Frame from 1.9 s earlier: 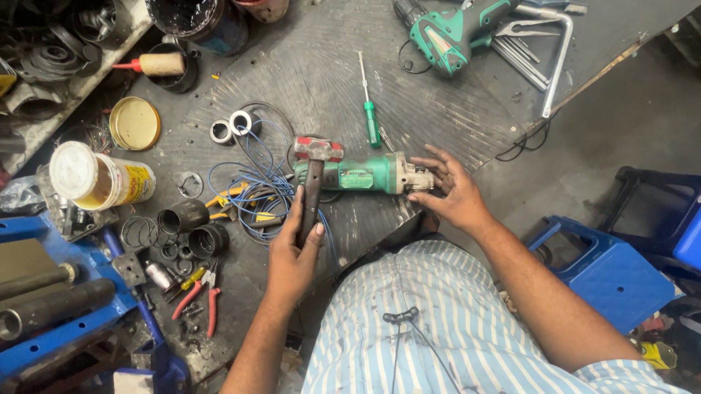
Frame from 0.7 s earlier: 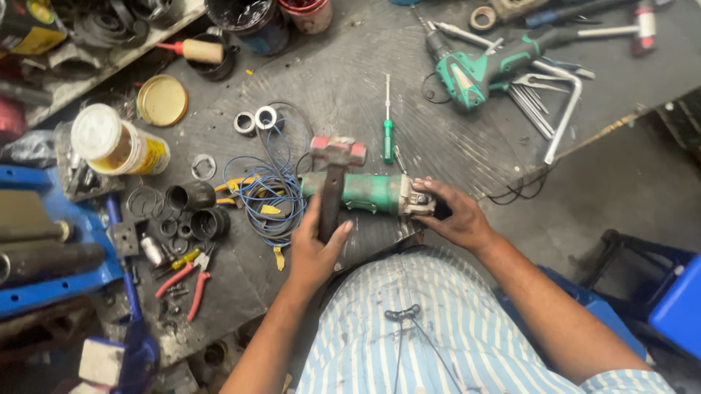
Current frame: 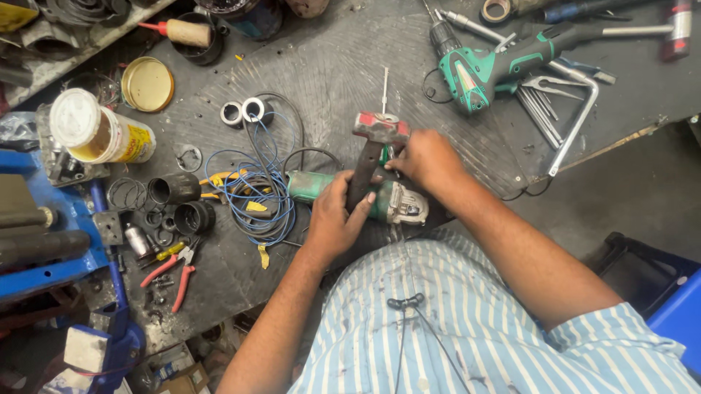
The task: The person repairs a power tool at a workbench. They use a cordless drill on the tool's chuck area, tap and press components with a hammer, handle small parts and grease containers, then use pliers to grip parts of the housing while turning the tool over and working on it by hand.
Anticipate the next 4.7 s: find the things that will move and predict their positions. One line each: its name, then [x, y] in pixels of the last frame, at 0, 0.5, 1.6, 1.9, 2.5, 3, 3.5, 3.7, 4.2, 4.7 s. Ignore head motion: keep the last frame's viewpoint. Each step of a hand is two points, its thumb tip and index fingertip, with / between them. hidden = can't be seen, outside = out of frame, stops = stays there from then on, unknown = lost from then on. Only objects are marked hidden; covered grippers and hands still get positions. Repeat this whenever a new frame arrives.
red-headed hammer: [369, 160] [368, 163] [369, 169] [368, 170] [365, 171] [379, 168] [326, 122] [321, 116] [313, 122] [313, 122]
green angle grinder: [359, 197] [355, 198] [351, 200] [349, 202] [343, 197] [345, 195] [353, 191] [354, 188] stops
small metal punch: [398, 180] [410, 187] [416, 204] [405, 209] [408, 212] [449, 215] hidden hidden hidden hidden
green-handled screwdriver: [384, 107] [384, 107] [384, 107] [384, 107] [384, 107] [384, 107] [349, 136] [342, 136] stops
left hand: [373, 197]/[361, 175] [370, 198]/[362, 178] [366, 203]/[361, 183] [366, 206]/[359, 185] [361, 205]/[358, 182] [368, 200]/[359, 174] [326, 147]/[312, 127] [315, 142]/[308, 115] [398, 203]/[408, 164] [383, 205]/[408, 166]
right hand: [389, 167]/[406, 158] [412, 195]/[411, 181] [415, 207]/[411, 194] [403, 213]/[401, 202] [405, 211]/[403, 205] [438, 201]/[451, 203] [396, 213]/[418, 211] [397, 211]/[419, 211] [399, 210]/[417, 211] [399, 207]/[420, 205]

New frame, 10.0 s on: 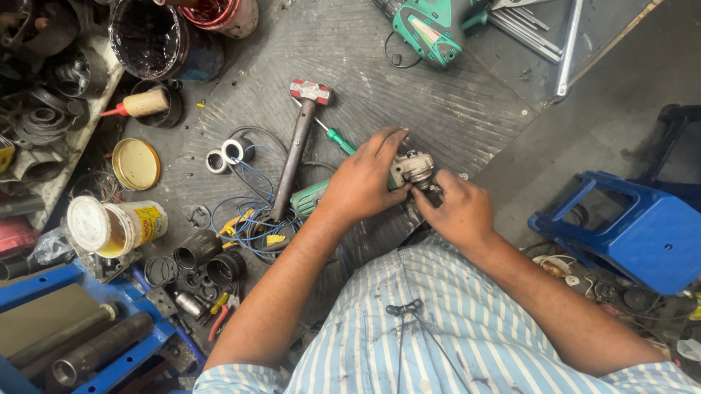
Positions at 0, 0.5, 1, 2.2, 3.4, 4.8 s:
left hand: [406, 193]/[405, 129] [405, 193]/[408, 147] [404, 194]/[408, 153] [405, 195]/[404, 146] [405, 196]/[409, 156] [412, 199]/[410, 142]
right hand: [416, 188]/[437, 188] [420, 195]/[441, 189] [412, 192]/[436, 192] [417, 195]/[435, 186] [415, 192]/[435, 193] [440, 193]/[447, 178]

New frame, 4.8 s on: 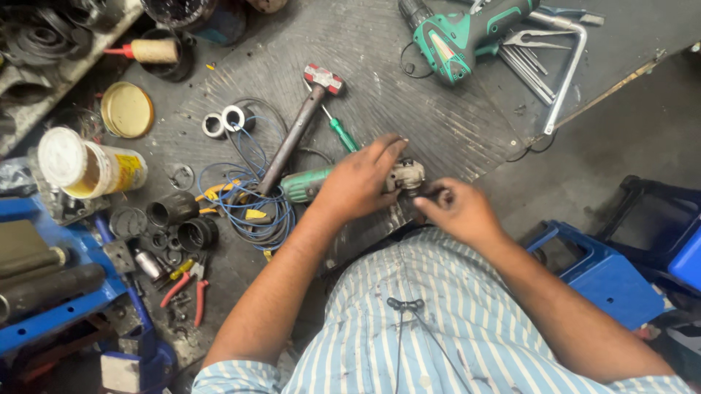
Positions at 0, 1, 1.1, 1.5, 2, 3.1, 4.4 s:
small metal punch: [444, 197] [441, 192] [443, 192] [459, 179] [435, 189] stops
left hand: [392, 197]/[402, 142] [399, 191]/[408, 150] stops
right hand: [419, 197]/[428, 186] [415, 196]/[427, 192] [417, 196]/[428, 190] [434, 185]/[435, 177] [415, 195]/[428, 194] [412, 198]/[432, 192] [416, 194]/[431, 192]

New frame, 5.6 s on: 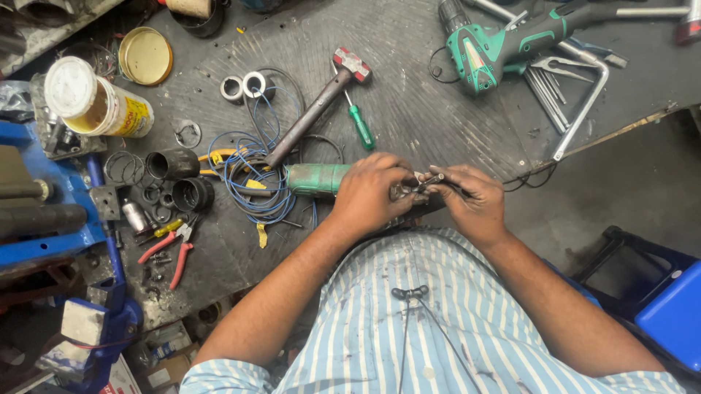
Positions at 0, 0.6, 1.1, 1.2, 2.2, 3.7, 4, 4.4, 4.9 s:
red-headed hammer: [318, 104] [318, 104] [318, 104] [318, 104] [318, 104] [371, 160] [365, 150] [368, 104] [377, 104]
green angle grinder: [357, 183] [357, 185] [356, 186] [356, 186] [357, 185] [364, 180] [360, 182] [365, 155] [365, 159]
small metal punch: [434, 178] [423, 174] [419, 176] [420, 175] [423, 174] [417, 180] [417, 179] [421, 94] [421, 94]
left hand: [411, 201]/[407, 183] [411, 202]/[409, 181] [406, 206]/[405, 169] [405, 206]/[404, 171] [412, 201]/[410, 188] [370, 181]/[390, 128] [358, 172]/[377, 127] [362, 114]/[374, 81] [392, 182]/[392, 130]
right hand: [432, 183]/[432, 167] [424, 184]/[422, 166] [420, 188]/[421, 171] [420, 187]/[421, 169] [421, 185]/[422, 168] [423, 185]/[425, 172] [422, 183]/[424, 168] [437, 160]/[446, 129] [427, 179]/[420, 145]

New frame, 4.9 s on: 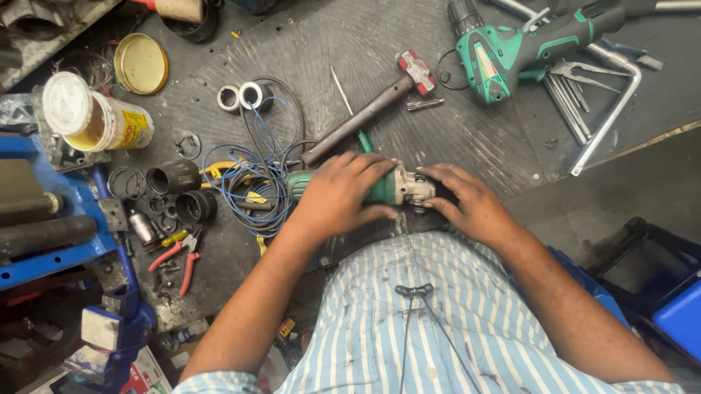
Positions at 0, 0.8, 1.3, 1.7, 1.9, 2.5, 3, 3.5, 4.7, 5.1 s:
green angle grinder: [363, 187] [370, 212] [384, 278] [387, 282] [389, 282] [390, 269] [357, 255] [274, 278] [294, 279] [296, 279]
left hand: [389, 214]/[389, 160] [365, 242]/[370, 190] [376, 312]/[380, 247] [380, 318]/[384, 254] [379, 316]/[384, 255] [386, 300]/[387, 244] [352, 283]/[367, 224] [255, 298]/[230, 257] [278, 275]/[283, 256] [284, 291]/[271, 258]
right hand: [428, 206]/[422, 170] [438, 221]/[435, 175] [460, 316]/[449, 250] [462, 321]/[448, 256] [463, 319]/[449, 257] [461, 292]/[447, 244] [374, 300]/[382, 184] [301, 289]/[289, 249] [298, 302]/[295, 257] [303, 301]/[301, 251]

